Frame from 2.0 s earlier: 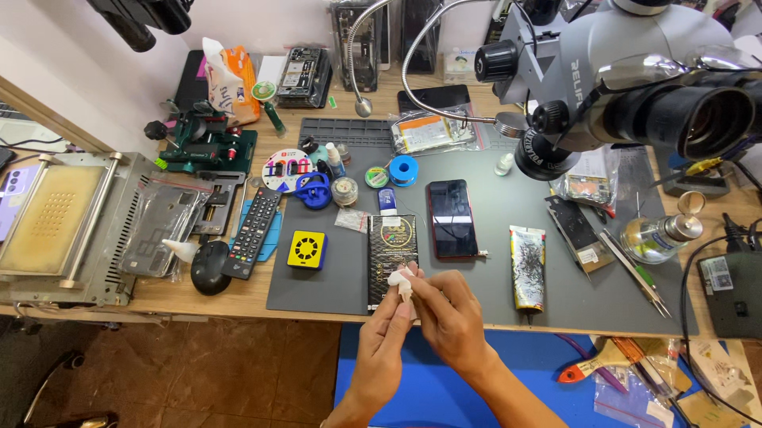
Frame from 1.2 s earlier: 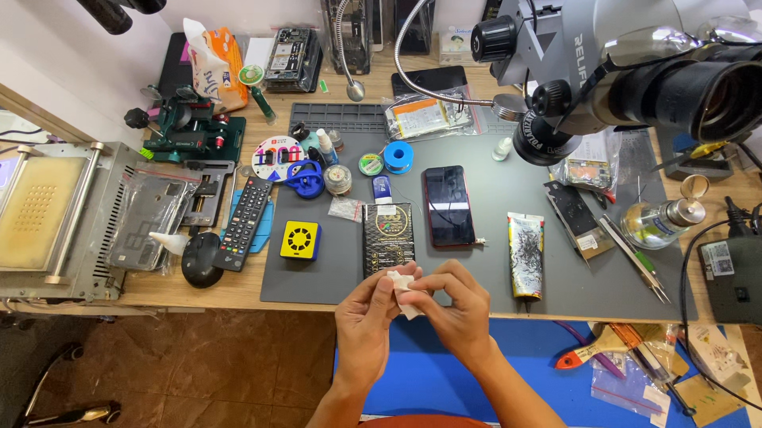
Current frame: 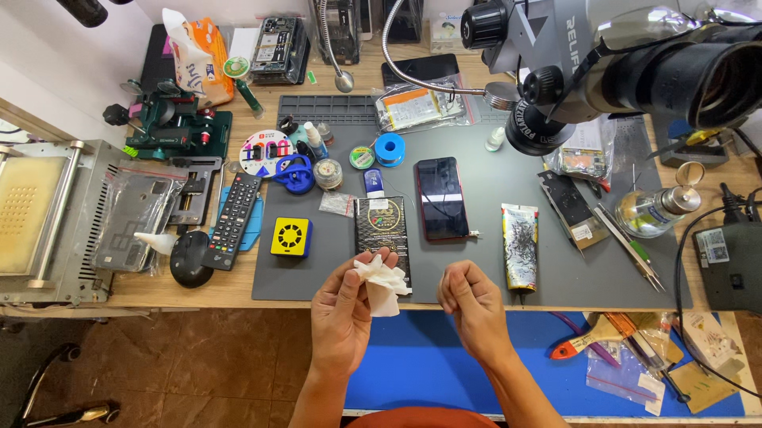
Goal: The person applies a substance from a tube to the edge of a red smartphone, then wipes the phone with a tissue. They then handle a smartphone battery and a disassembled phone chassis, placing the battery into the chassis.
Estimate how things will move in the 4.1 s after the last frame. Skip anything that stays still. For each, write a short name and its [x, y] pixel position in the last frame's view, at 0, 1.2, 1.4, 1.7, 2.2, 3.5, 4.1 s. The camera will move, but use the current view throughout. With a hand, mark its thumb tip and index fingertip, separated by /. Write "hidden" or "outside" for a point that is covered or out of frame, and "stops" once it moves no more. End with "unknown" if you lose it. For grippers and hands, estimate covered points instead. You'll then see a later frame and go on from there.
white tissue: [382, 284] [424, 335] [454, 329] [473, 336] [484, 323] [454, 308] [457, 310]
small clear bottle: [495, 139] [495, 139] [495, 139] [495, 139] [464, 205] [448, 303] [343, 236]
left hand: [351, 275]/[368, 257] [415, 315]/[417, 307] [457, 311]/[459, 312] [494, 161]/[476, 122] [472, 216]/[477, 195] [425, 297]/[446, 287] [351, 243]/[340, 216]
right hand: [453, 272]/[450, 289] [462, 347]/[456, 333] [460, 324]/[460, 312] [486, 334]/[475, 329] [492, 316]/[490, 293] [463, 309]/[456, 285] [466, 309]/[461, 287]

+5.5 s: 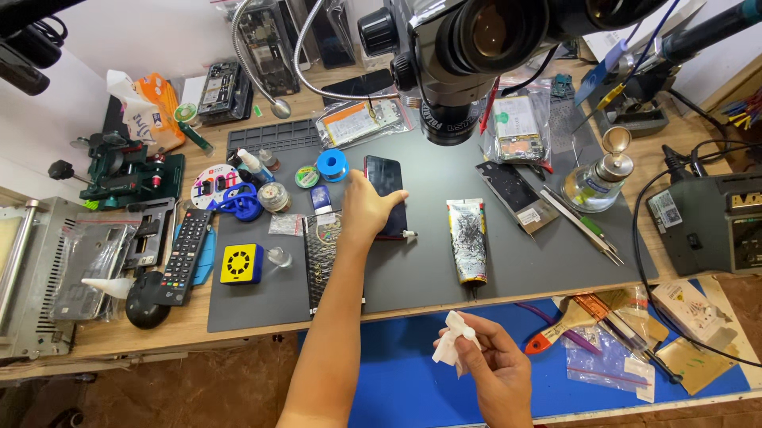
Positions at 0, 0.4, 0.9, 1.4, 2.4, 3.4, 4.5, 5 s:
white tissue: [454, 339] [444, 338] [397, 291] [354, 321] [364, 303] [400, 275] [401, 255] [426, 253]
red smartphone: [386, 196] [344, 200] [306, 258] [295, 261] [297, 265] [323, 262] [324, 257] [332, 255]
left hand: [405, 193]/[365, 184] [346, 184]/[339, 176] [320, 243]/[327, 222] [322, 252]/[326, 234] [324, 254]/[328, 237] [319, 242]/[330, 233] [317, 234]/[336, 225] [326, 234]/[342, 230]
right hand: [463, 338]/[459, 319] [455, 336]/[454, 323] [406, 301]/[395, 276] [380, 323]/[353, 313] [378, 314]/[359, 297] [407, 280]/[408, 256] [406, 255]/[397, 241] [426, 259]/[422, 237]

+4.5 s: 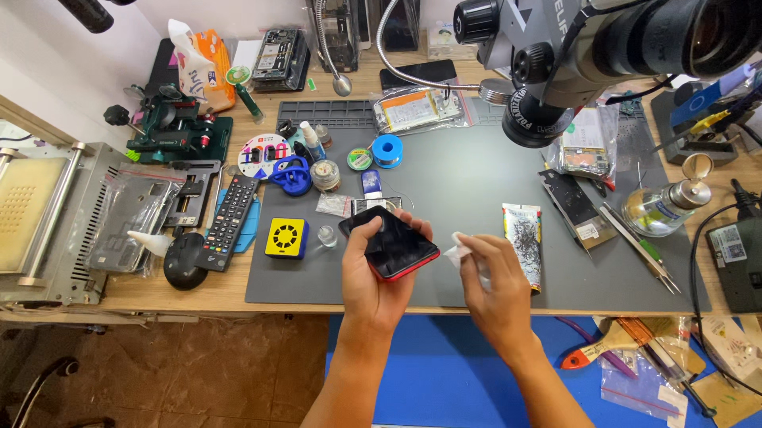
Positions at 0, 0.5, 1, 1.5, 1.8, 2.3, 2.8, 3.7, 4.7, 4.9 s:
white tissue: [460, 251] [489, 252] [419, 296] [427, 276] [455, 248] [437, 329] [441, 352] [441, 352] [447, 325] [447, 303]
red smartphone: [389, 243] [400, 241] [397, 244] [385, 243] [384, 241] [394, 239] [404, 246] [372, 244] [364, 244] [367, 252]
left hand: [380, 218]/[395, 212] [389, 219]/[404, 217] [402, 220]/[398, 217] [396, 223]/[388, 212] [383, 217]/[390, 212] [381, 211]/[395, 213] [405, 226]/[428, 208] [379, 233]/[406, 194] [357, 235]/[381, 201] [385, 252]/[384, 205]
right hand: [466, 252]/[461, 236] [490, 258]/[488, 236] [435, 310]/[426, 288] [439, 284]/[430, 274] [463, 256]/[458, 241] [444, 328]/[432, 320] [420, 334]/[465, 284] [473, 293]/[482, 304] [457, 330]/[451, 312] [454, 310]/[459, 295]

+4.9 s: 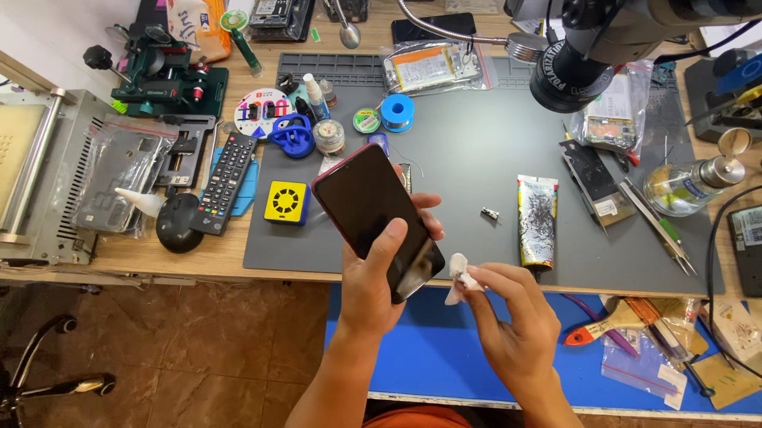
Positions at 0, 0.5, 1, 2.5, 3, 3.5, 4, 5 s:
white tissue: [461, 278] [423, 281] [404, 294] [433, 348] stops
red smartphone: [377, 221] [371, 227] [366, 228] [397, 213] [408, 215] [408, 220] [415, 222] [418, 228]
left hand: [399, 222]/[397, 170] [387, 218]/[383, 187] [376, 215]/[372, 192] [380, 186]/[402, 183] [404, 194]/[429, 183] [405, 199]/[428, 192] [403, 196]/[431, 195] [421, 215]/[437, 196]
right hand: [466, 285]/[473, 270] [437, 292]/[431, 274] [417, 305]/[412, 289] [438, 302]/[429, 288] [425, 274]/[473, 284] [454, 259]/[448, 294] [480, 261]/[496, 298] [429, 286]/[472, 258]

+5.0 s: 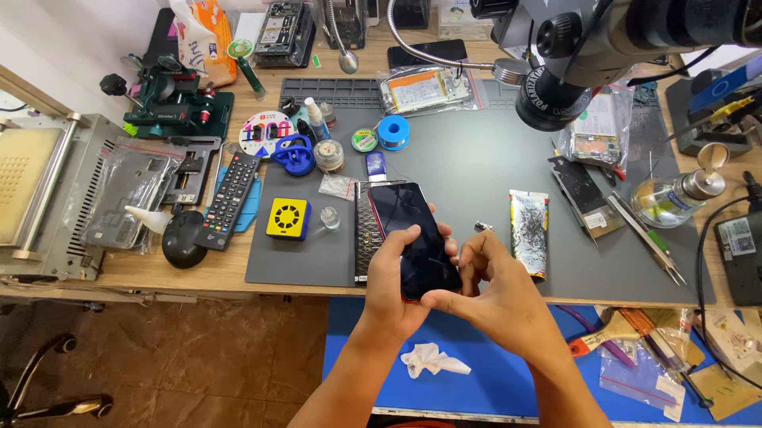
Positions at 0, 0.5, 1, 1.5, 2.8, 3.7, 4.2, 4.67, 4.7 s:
red smartphone: [414, 241] [404, 237] [407, 238] [409, 241] [381, 240] [439, 188] stops
small glue tube cap: [482, 226] [482, 226] [482, 226] [482, 226] [482, 226] [539, 244] [574, 256] [631, 286] [631, 285]
left hand: [417, 229]/[432, 211] [401, 220]/[429, 211] [401, 215]/[419, 214] [408, 223]/[423, 213] [381, 223]/[405, 225] [443, 176]/[427, 162] [450, 200]/[415, 169] [470, 254]/[537, 243] [477, 260]/[545, 255]
right hand: [425, 297]/[467, 271] [470, 271]/[468, 253] [500, 268]/[483, 260] [454, 293]/[471, 303] [431, 307]/[420, 294] [469, 228]/[471, 228] [544, 264]/[553, 264] [604, 286]/[598, 273] [604, 285]/[597, 273]

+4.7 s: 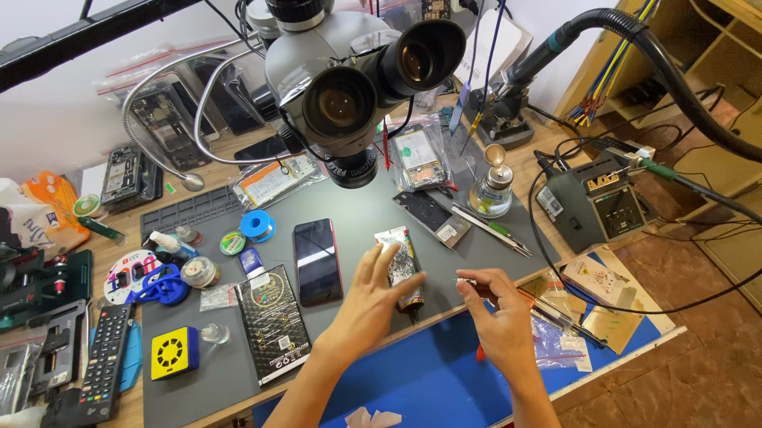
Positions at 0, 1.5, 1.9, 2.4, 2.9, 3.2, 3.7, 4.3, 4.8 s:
worn glue tube: [401, 267] [382, 289] [374, 290] [350, 300] [341, 313] [334, 317] [329, 323] [385, 244] [372, 251]
small glue tube cap: [467, 281] [444, 298] [440, 301] [407, 302] [410, 312] [407, 314] [401, 316] [437, 268] [423, 275]
left hand: [374, 303]/[424, 275] [392, 291]/[399, 269] [386, 291]/[392, 267] [363, 291]/[382, 278] [357, 302]/[374, 298] [352, 307]/[369, 300] [346, 311]/[361, 301] [340, 264]/[308, 240] [311, 278]/[298, 263]
right hand: [462, 285]/[457, 276] [445, 299]/[437, 289] [439, 300]/[433, 290] [415, 307]/[415, 295] [416, 304]/[420, 325] [408, 312]/[406, 311] [398, 326]/[398, 309] [426, 263]/[432, 258] [344, 290]/[351, 273]

